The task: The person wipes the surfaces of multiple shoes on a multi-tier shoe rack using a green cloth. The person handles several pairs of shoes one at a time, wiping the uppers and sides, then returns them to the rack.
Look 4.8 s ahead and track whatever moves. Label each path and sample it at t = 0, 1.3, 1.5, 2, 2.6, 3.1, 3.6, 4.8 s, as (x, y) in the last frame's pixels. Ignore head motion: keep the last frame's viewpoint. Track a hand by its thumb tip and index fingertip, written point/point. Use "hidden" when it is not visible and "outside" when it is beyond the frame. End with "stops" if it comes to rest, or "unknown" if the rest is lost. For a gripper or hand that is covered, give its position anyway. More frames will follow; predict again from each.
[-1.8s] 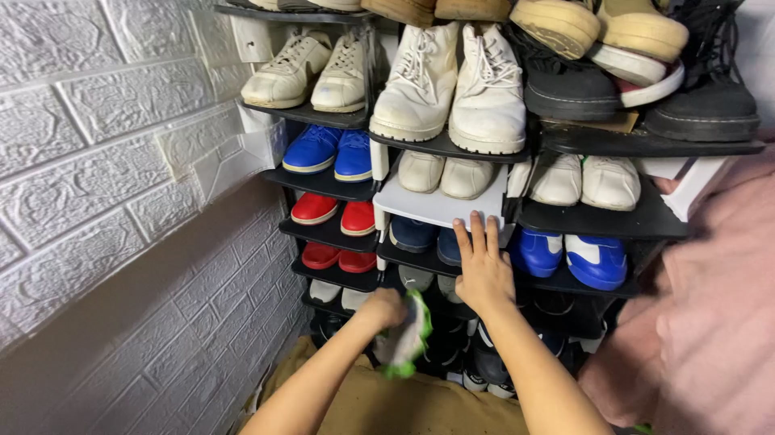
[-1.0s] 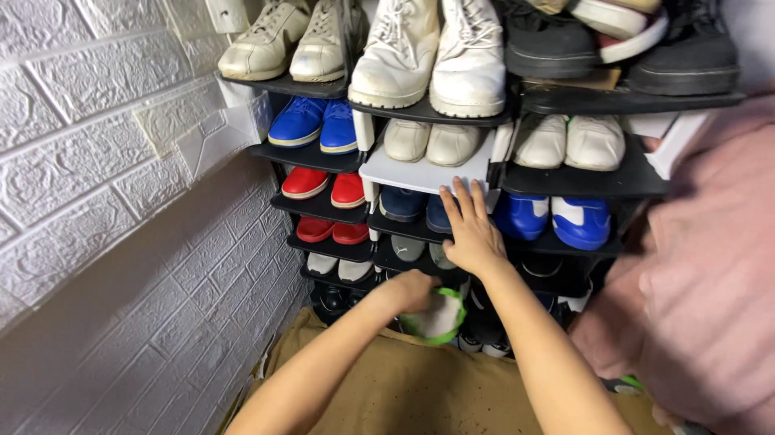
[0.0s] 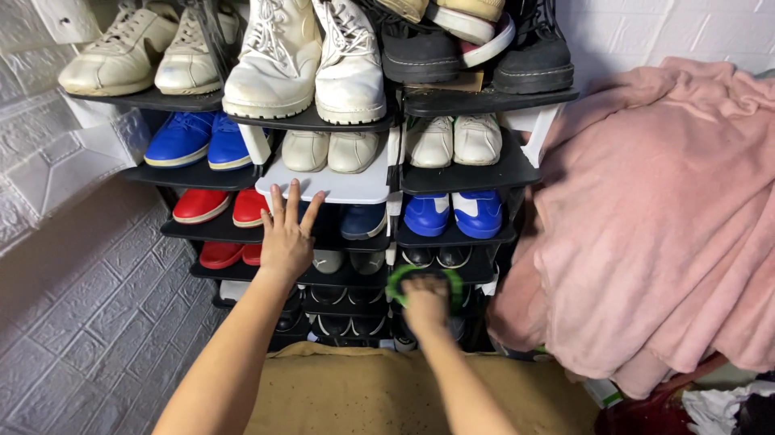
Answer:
green-edged cleaning cloth: (424, 285) (475, 280) (459, 264) (464, 285) (456, 269) (442, 277) (346, 278) (368, 299)
left hand: (313, 238)/(321, 190) (305, 247)/(322, 194) (309, 248)/(321, 196) (309, 243)/(318, 196) (305, 249)/(317, 201) (295, 285)/(298, 253) (304, 302)/(298, 279) (280, 307)/(288, 299)
right hand: (415, 300)/(406, 282) (478, 291)/(479, 276) (467, 269)/(473, 246) (467, 286)/(467, 274) (441, 273)/(443, 243) (452, 296)/(436, 260) (352, 286)/(336, 261) (366, 316)/(364, 288)

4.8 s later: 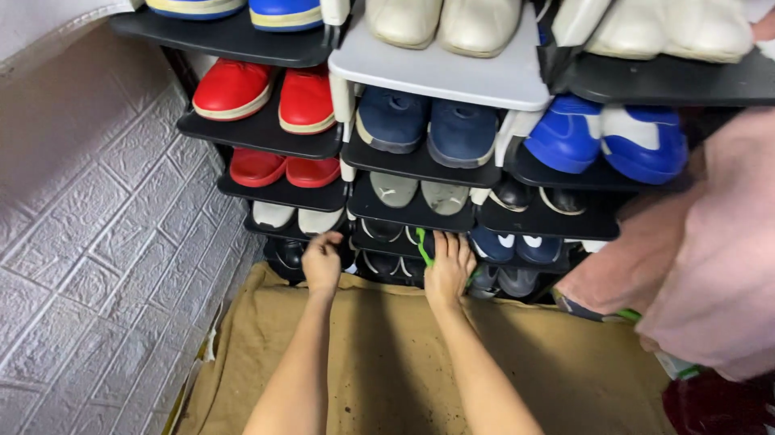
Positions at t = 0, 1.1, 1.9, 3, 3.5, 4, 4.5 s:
green-edged cleaning cloth: (434, 248) (399, 261) (529, 281) (503, 265) (538, 257) (561, 300) (534, 304)
left hand: (326, 244)/(334, 235) (342, 253)/(345, 255) (417, 250)/(414, 250) (406, 243)/(405, 247) (393, 246)/(391, 250) (394, 271)/(386, 245) (390, 280)/(389, 250)
right hand: (428, 267)/(430, 234) (388, 275)/(377, 250) (522, 285)/(535, 266) (500, 260)/(505, 236) (538, 267)/(553, 237) (555, 312)/(569, 294) (533, 314)/(531, 290)

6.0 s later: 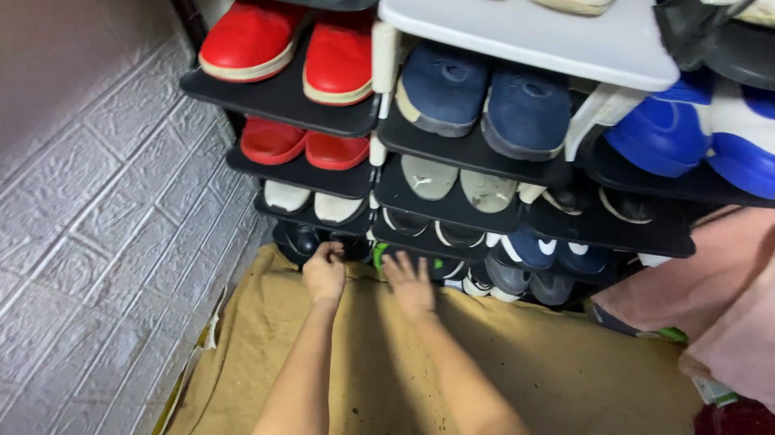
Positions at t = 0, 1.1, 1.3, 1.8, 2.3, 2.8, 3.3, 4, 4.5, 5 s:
green-edged cleaning cloth: (397, 262) (352, 290) (299, 258) (349, 237) (353, 255) (351, 280) (340, 212) (312, 246) (322, 253) (299, 173)
left hand: (331, 254)/(338, 245) (360, 281)/(355, 279) (314, 258)/(293, 254) (357, 251)/(351, 226) (365, 276)/(352, 247) (323, 257)/(312, 251) (350, 239)/(342, 198) (319, 238)/(292, 247) (322, 238)/(301, 235) (321, 185)/(295, 154)
right hand: (408, 280)/(384, 259) (484, 233)/(483, 208) (502, 246)/(493, 193) (501, 243)/(501, 188) (502, 252)/(503, 195) (502, 260)/(499, 199) (504, 264)/(500, 201) (509, 255)/(505, 202) (505, 254)/(501, 202) (507, 266)/(504, 201)

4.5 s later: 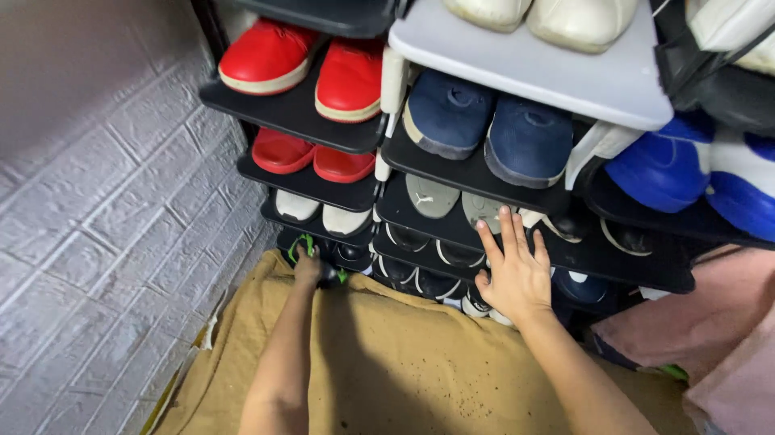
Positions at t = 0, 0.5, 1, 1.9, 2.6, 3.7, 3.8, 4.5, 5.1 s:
green-edged cleaning cloth: (316, 262) (291, 183) (317, 190) (255, 162) (376, 264) (536, 237) (531, 201) (478, 191) (440, 253)
navy blue sneaker: (447, 115) (447, 115) (447, 115) (447, 115) (447, 115) (451, 159) (455, 173) (455, 239) (447, 217)
left hand: (316, 247)/(297, 244) (312, 196)/(287, 164) (278, 175)/(279, 161) (271, 166)/(253, 148) (358, 241)/(357, 218) (393, 248)/(417, 206) (391, 268)/(418, 230) (400, 316)/(407, 298) (383, 306)/(393, 278)
right hand: (486, 273)/(482, 221) (486, 285)/(484, 220) (497, 274)/(493, 223) (481, 289)/(479, 235) (483, 261)/(482, 234) (549, 204)/(565, 173) (561, 183)/(581, 150) (477, 208)/(496, 168) (423, 308)/(402, 255)

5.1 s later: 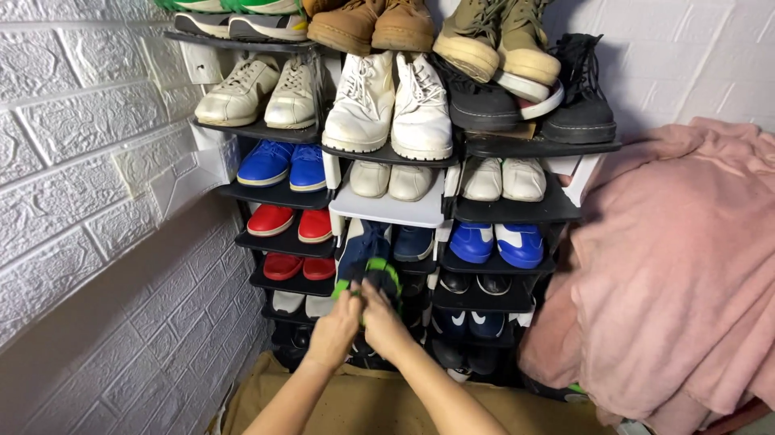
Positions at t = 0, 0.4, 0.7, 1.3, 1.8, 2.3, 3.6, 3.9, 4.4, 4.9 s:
green-edged cleaning cloth: (373, 284) (431, 350) (458, 351) (477, 342) (449, 337) (433, 227) (429, 275) (408, 261) (472, 343) (542, 228)
navy blue sneaker: (361, 257) (362, 248) (363, 235) stops
left hand: (349, 317)/(352, 301) (357, 286)/(365, 261) (361, 260)/(372, 247) (396, 263)/(400, 249) (412, 262)/(417, 244) (401, 287)/(410, 265) (398, 282)/(404, 262) (396, 281)/(401, 269) (407, 259)/(411, 252) (474, 264)/(474, 230)
right hand: (368, 314)/(355, 287) (448, 341)/(412, 339) (462, 337)/(431, 331) (478, 326)/(475, 322) (449, 319)/(440, 310) (432, 248)/(439, 226) (421, 260)/(414, 254) (427, 281)/(409, 256) (475, 328)/(448, 320) (542, 244)/(531, 221)

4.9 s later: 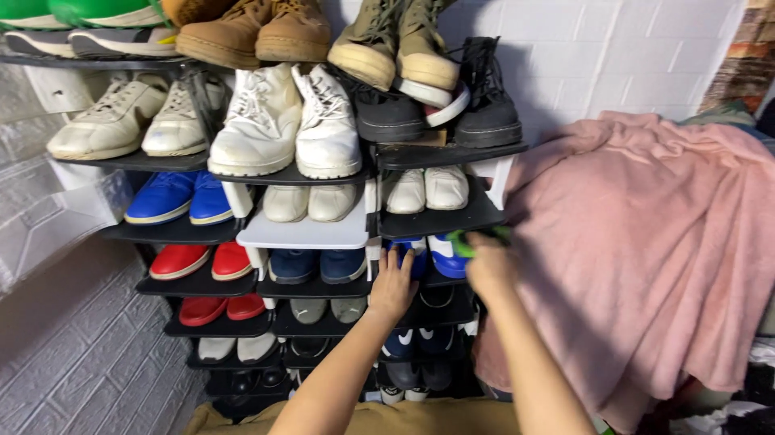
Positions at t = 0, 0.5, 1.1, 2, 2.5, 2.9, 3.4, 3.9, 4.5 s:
green-edged cleaning cloth: (477, 239) (455, 297) (426, 286) (411, 292) (440, 308) (477, 261) (479, 257) (511, 276) (537, 242)
royal blue and white sneaker: (448, 257) (448, 257) (448, 257) (448, 257) (448, 257) (448, 257) (472, 228) (482, 238) (496, 248)
left hand: (416, 284)/(410, 249) (412, 301)/(410, 266) (417, 314)/(399, 284) (409, 312)/(373, 275) (418, 312)/(405, 275) (420, 279)/(414, 250) (455, 266)/(464, 235) (471, 270)/(470, 236) (476, 292)/(474, 262)
right hand: (479, 256)/(466, 233) (456, 288)/(440, 280) (424, 279)/(416, 267) (418, 305)/(394, 292) (445, 302)/(419, 292) (490, 274)/(475, 247) (492, 279)/(477, 251) (523, 265)/(522, 255) (540, 239)/(536, 224)

